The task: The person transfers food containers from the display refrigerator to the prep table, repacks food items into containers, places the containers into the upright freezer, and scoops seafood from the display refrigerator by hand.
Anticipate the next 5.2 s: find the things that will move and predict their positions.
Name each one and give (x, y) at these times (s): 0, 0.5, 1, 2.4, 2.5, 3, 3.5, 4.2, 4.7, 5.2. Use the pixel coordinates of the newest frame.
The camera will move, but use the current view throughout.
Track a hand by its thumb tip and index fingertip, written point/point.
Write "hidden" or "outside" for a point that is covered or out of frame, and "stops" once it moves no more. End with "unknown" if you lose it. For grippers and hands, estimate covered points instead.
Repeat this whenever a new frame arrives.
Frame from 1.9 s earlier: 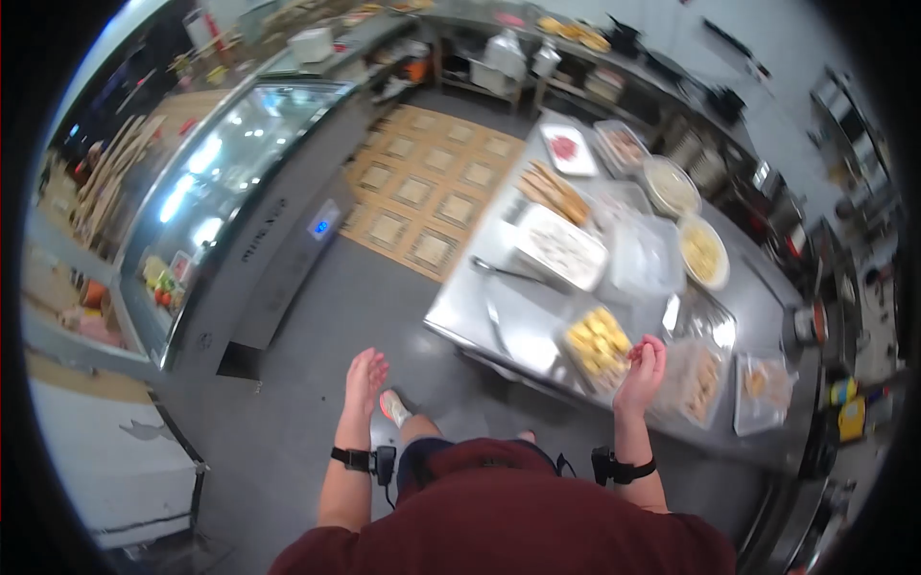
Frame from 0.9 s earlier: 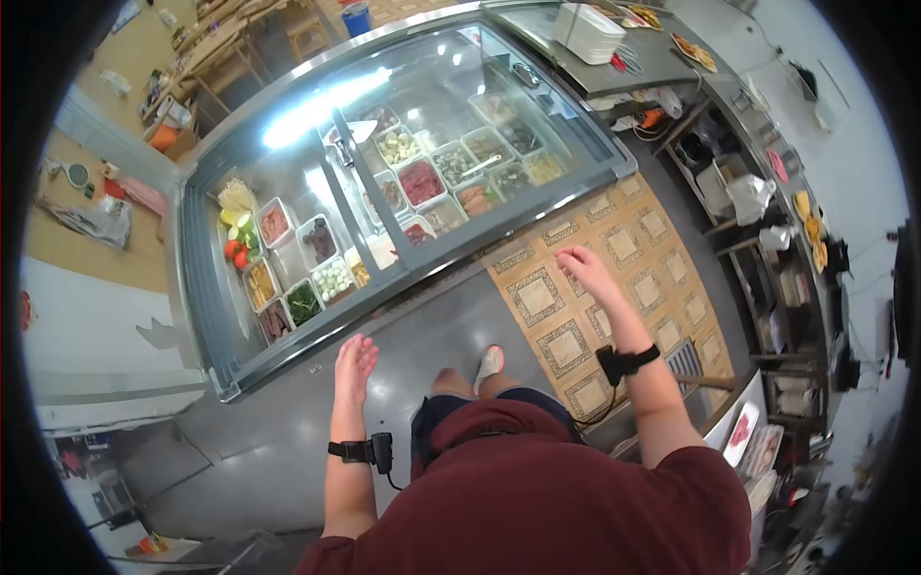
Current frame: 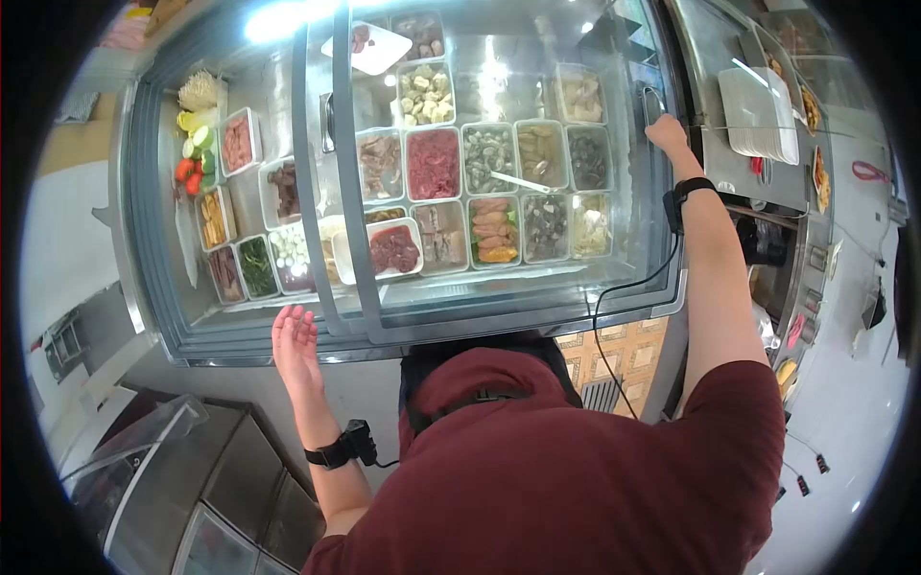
sliding glass lid with metal handle: (507, 151) (454, 155) (310, 168) (268, 145) stops
sliding glass lid with metal handle: (439, 155) (377, 159) (238, 157) stops
clear container of fish pieces: (440, 237) (440, 237) (440, 237) (459, 241) (461, 240) (456, 230) (488, 179) (477, 184) (515, 131) (505, 206)
clear container of pale yellow chunks: (424, 95) (424, 95) (424, 95) (424, 95) (424, 95) (424, 95) (424, 95) (487, 80) (537, 81) (528, 159)
left hand: (286, 321)/(287, 308) (326, 273)/(327, 260) (480, 255)/(484, 242) (439, 194)/(419, 194) (439, 201)/(419, 195) (442, 195)/(430, 195) (472, 194)/(456, 181) (461, 198)/(444, 180) (482, 153)/(480, 128) (492, 252)/(468, 204)
right hand: (652, 130)/(658, 127) (592, 127)/(599, 126) (415, 136)/(430, 131) (458, 206)/(460, 203) (459, 204)/(463, 201) (464, 207)/(468, 203) (508, 139)/(504, 138) (515, 87)/(521, 93) (571, 122)/(576, 129) (573, 205)/(570, 214)

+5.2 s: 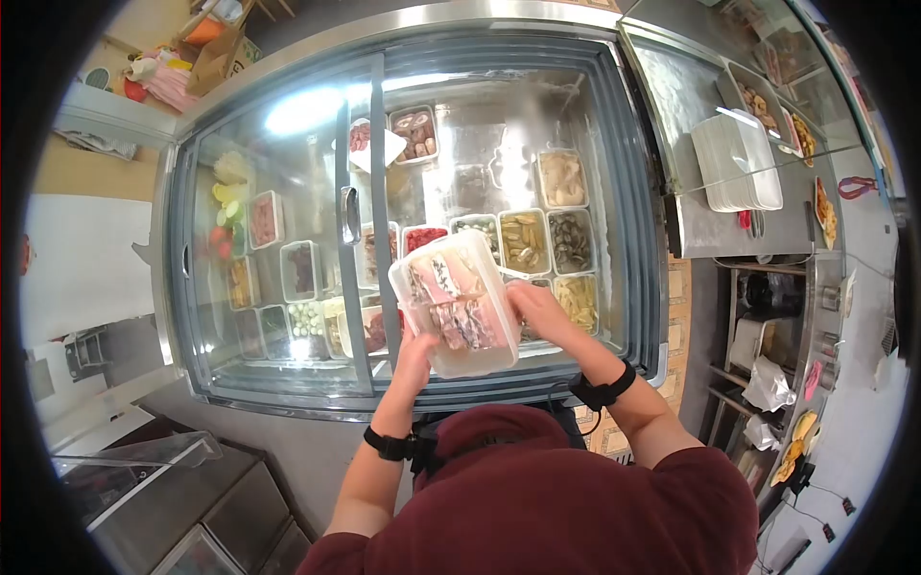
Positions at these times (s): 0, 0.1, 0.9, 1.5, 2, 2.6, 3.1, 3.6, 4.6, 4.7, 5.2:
clear container of fish pieces: (453, 299) (453, 309) (374, 283) (369, 333) (353, 381) (328, 303) (323, 306) (340, 304) (396, 402) (389, 394) (381, 444)
clear container of pale yellow chunks: (468, 259) (460, 304) (395, 254) (389, 307) (372, 354) (352, 277) (343, 279) (360, 278) hidden hidden hidden
clear container of brown sausage pieces: (413, 135) (413, 135) (413, 134) (481, 207) (472, 174) (472, 172) (463, 150) (465, 178) hidden hidden hidden
white tray with red meat chunks: (370, 147) (370, 147) (370, 147) (370, 147) (370, 147) (370, 147) (359, 139) (360, 129) hidden hidden hidden
left hand: (434, 338)/(423, 298) (430, 343)/(416, 300) (360, 292)/(355, 267) (356, 367)/(358, 325) (352, 413)/(340, 370) (310, 304)/(314, 281) (307, 297)/(302, 284) (318, 313)/(317, 286) (395, 485)/(348, 446) (405, 482)/(350, 452) (437, 491)/(401, 504)
right hand: (506, 297)/(509, 304) (497, 310)/(500, 311) (428, 147)/(424, 157) (525, 213)/(521, 219) (495, 188)/(496, 195) (453, 164)/(457, 164) (387, 121)/(390, 122) (486, 175)/(494, 177) (416, 381)/(413, 376) (398, 361)/(394, 356) (317, 440)/(357, 445)

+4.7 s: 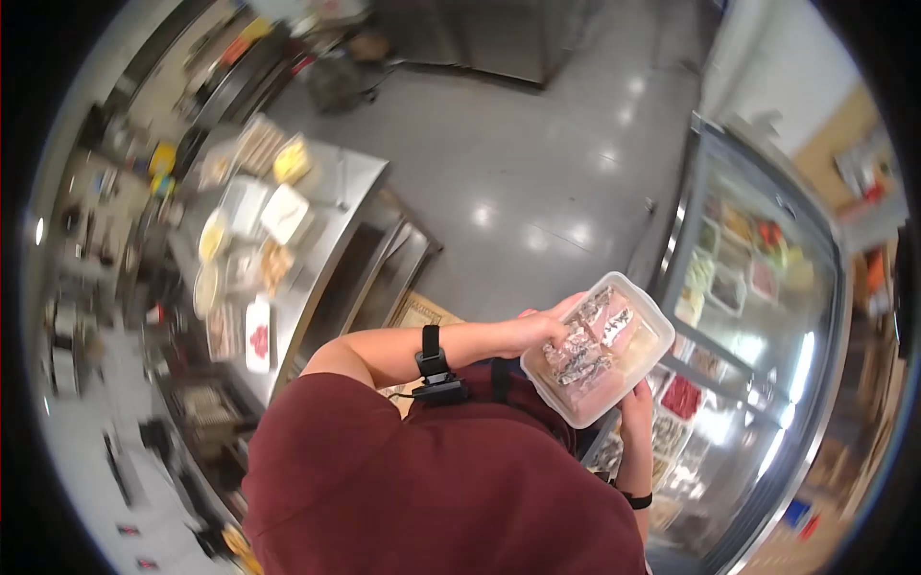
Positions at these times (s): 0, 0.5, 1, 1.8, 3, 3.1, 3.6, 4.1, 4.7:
clear container of fish pieces: (597, 349) (579, 324) (488, 393) (213, 416) (235, 405) stops
clear container of chicken wings on lettuce: (528, 400) (528, 400) (528, 400) (528, 400) (528, 400) (528, 400) (528, 400) (528, 400) (733, 370)
left hand: (561, 344)/(599, 296) (556, 385)/(530, 314) (531, 487)/(467, 426) (187, 476)/(196, 452) (165, 524)/(159, 494) (230, 552)/(212, 498) (733, 350)/(730, 342) (784, 334)/(777, 325) (789, 339)/(782, 330)
right hand: (621, 377)/(619, 370) (655, 303)/(600, 308) (536, 358)/(520, 367) (217, 439)/(243, 432) (546, 448)/(543, 414) (685, 435)/(671, 423) (741, 423)/(742, 423) (732, 361)/(730, 358) (738, 363)/(737, 360)

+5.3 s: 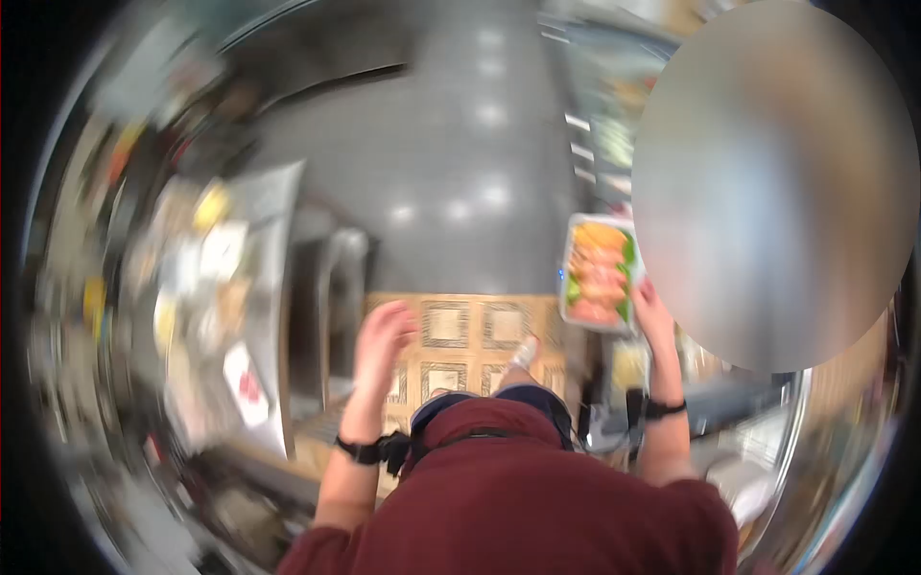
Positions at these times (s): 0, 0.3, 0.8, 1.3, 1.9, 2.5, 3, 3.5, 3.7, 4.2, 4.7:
clear container of chicken wings on lettuce: (599, 272) (285, 386) (155, 443) (156, 419) (149, 420) (156, 421) stops
left hand: (403, 316)/(402, 303) (289, 422)/(290, 411) (165, 465)/(168, 463) (162, 442)/(167, 440) (164, 438)/(166, 434) (173, 433)/(170, 423) unknown
right hand: (635, 289)/(642, 293) (333, 359)/(339, 357) (166, 440)/(174, 433) (169, 427)/(175, 419) (170, 407)/(177, 404) (174, 409)/(181, 414) unknown

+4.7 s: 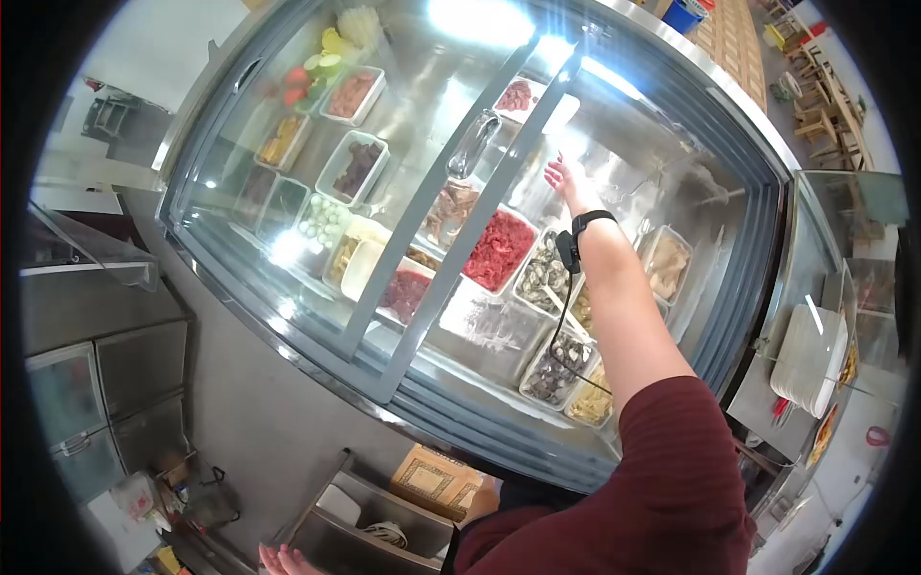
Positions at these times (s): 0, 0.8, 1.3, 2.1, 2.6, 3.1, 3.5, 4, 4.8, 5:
white tray with red meat chunks: (532, 103) (643, 158) outside outside outside outside outside outside (132, 509) (151, 530)
left hand: (283, 552)/(266, 544) outside outside outside outside outside outside outside (156, 519)/(159, 504) (168, 538)/(165, 526)
right hand: (559, 150)/(559, 155) (669, 203)/(669, 197) outside outside outside outside outside outside (127, 505)/(135, 512) (147, 522)/(155, 527)

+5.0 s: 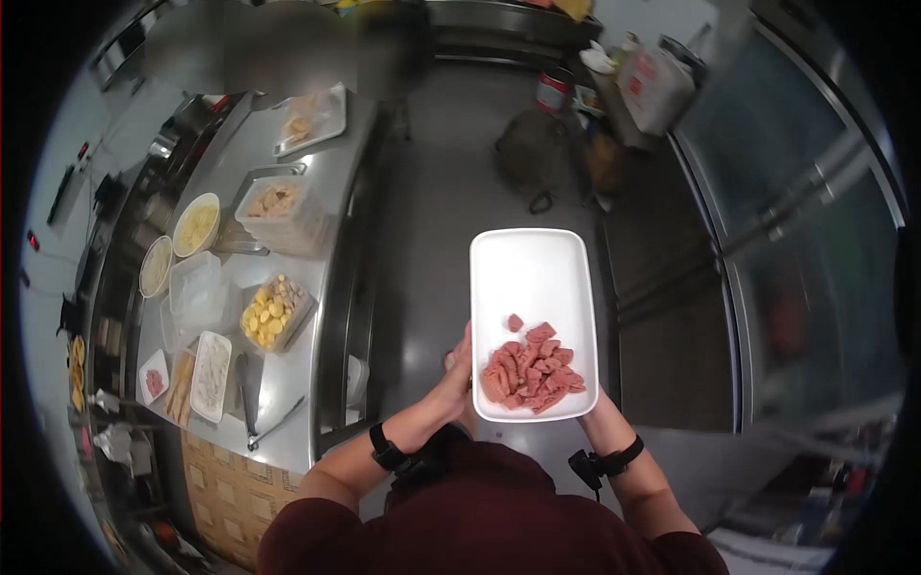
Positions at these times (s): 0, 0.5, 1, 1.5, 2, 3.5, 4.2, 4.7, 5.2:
white tray with red meat chunks: (534, 325) (373, 145) (311, 124) (294, 132) hidden (311, 88) (321, 84) (455, 67) (643, 154)
stainless steel freezer door: (655, 230) hidden hidden hidden (660, 215) (604, 168) stops
left hand: (476, 335)/(503, 339) (351, 170)/(365, 167) (306, 146)/(315, 145) (295, 156)/(305, 162) (383, 103)/(377, 115) (319, 164)/(320, 173) (316, 99)/(322, 90) (448, 76)/(459, 79) (612, 160)/(618, 170)
right hand: (554, 329)/(524, 332) (388, 132)/(375, 149) (318, 104)/(312, 124) (434, 97)/(435, 108) (683, 197)/(685, 200) (457, 103)/(461, 106) (346, 73)/(333, 91) (482, 78)/(465, 86) (658, 152)/(646, 155)

